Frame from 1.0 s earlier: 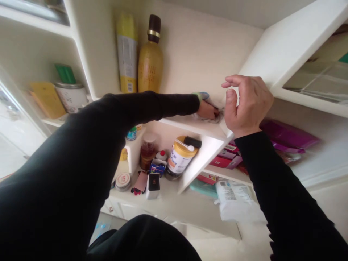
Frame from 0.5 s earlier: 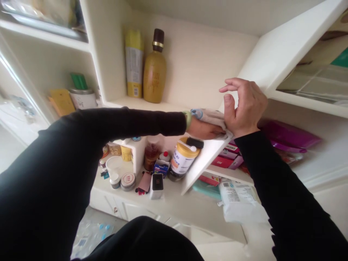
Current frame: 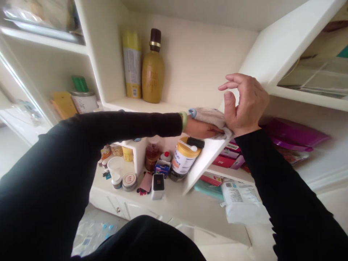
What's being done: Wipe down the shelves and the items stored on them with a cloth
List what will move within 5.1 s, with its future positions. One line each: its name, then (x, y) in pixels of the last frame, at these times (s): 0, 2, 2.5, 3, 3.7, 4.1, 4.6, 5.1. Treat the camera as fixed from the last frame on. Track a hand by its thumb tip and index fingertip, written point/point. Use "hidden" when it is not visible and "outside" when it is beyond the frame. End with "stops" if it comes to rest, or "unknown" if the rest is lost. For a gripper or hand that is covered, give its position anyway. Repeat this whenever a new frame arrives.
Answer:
grey cloth with blue trim: (212, 120) hidden hidden (193, 110) (164, 103) (163, 104) (161, 105) (192, 122)
right hand: (224, 91)/(219, 79) (226, 96)/(219, 88) unknown

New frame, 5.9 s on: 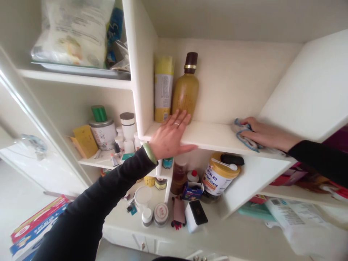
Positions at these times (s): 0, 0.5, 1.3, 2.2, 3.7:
grey cloth with blue trim: (247, 136) (204, 130) (214, 133) (250, 153) (200, 71)
amber bottle with dark cap: (186, 89) (186, 89) (186, 89) (186, 89) (191, 101)
left hand: (196, 146)/(190, 115) (196, 146)/(189, 115) (193, 131)/(181, 100) (193, 107)/(186, 82) (197, 105)/(178, 79)
right hand: (240, 133)/(240, 126) (199, 128)/(193, 118) (205, 130)/(204, 124) (235, 143)/(224, 135) (193, 56)/(197, 37)

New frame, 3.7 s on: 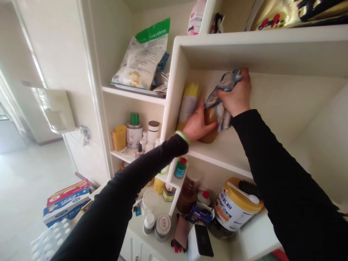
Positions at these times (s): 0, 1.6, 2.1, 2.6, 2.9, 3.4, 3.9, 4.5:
grey cloth with blue trim: (224, 94) (237, 98) (226, 105) (226, 106) (226, 106) (237, 104) (230, 104) (233, 107)
amber bottle with dark cap: (212, 118) (218, 118) (213, 123) (213, 120) (214, 120) (223, 121) (222, 121) (220, 121)
left hand: (217, 123)/(203, 99) (226, 130)/(214, 112) (224, 132)/(214, 112) (225, 132)/(213, 112) (225, 130)/(213, 113) (231, 133)/(222, 114) (233, 135)/(212, 113) (228, 134)/(215, 112)
right hand: (219, 83)/(224, 69) (236, 75)/(236, 76) (216, 96)/(223, 92) (218, 96)/(223, 95) (222, 94)/(225, 94) (232, 97)/(228, 100) (223, 100)/(228, 97) (231, 103)/(236, 100)

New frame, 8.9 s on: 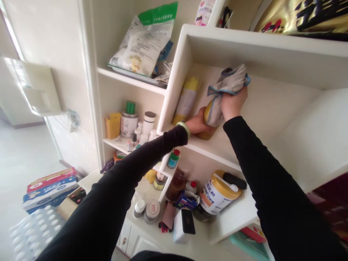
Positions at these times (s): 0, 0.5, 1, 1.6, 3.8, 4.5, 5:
grey cloth with blue trim: (226, 88) (216, 113) (216, 125) (244, 114) (245, 151) (206, 146) (203, 147)
amber bottle with dark cap: (210, 115) (213, 112) (216, 110) (214, 113) (215, 103) (254, 111) (275, 129)
right hand: (223, 84)/(220, 76) (212, 115)/(209, 106) (209, 131)/(208, 121) (241, 107)/(238, 104) (235, 143)/(238, 145) (200, 147)/(210, 141) (203, 146)/(204, 143)

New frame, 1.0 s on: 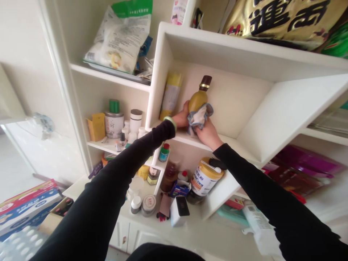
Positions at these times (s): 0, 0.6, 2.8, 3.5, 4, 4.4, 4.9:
grey cloth with blue trim: (199, 117) (220, 106) (224, 138) (192, 137) (189, 139) (191, 140) (193, 143)
amber bottle with dark cap: (198, 104) (196, 107) (196, 98) (228, 103) (244, 117) (250, 118) (247, 118)
left hand: (202, 127)/(197, 105) (195, 112)/(194, 103) (199, 117)/(191, 100) (227, 121)/(219, 105) (246, 134)/(236, 115) (254, 136)/(240, 116) (253, 135)/(236, 115)
right hand: (193, 124)/(192, 115) (217, 100)/(215, 97) (216, 132)/(219, 133) (187, 138)/(195, 133) (189, 137)/(190, 135) (188, 138)/(191, 128) (190, 139)/(192, 126)

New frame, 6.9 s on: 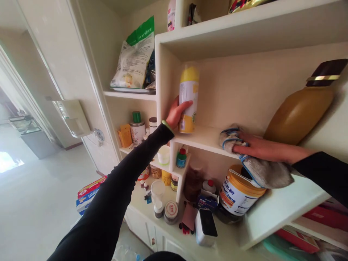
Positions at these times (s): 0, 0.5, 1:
yellow and white spray can: (188, 99) (192, 103) (187, 108)
left hand: (190, 101)/(190, 99) (185, 100)/(198, 103) (179, 103)/(193, 99)

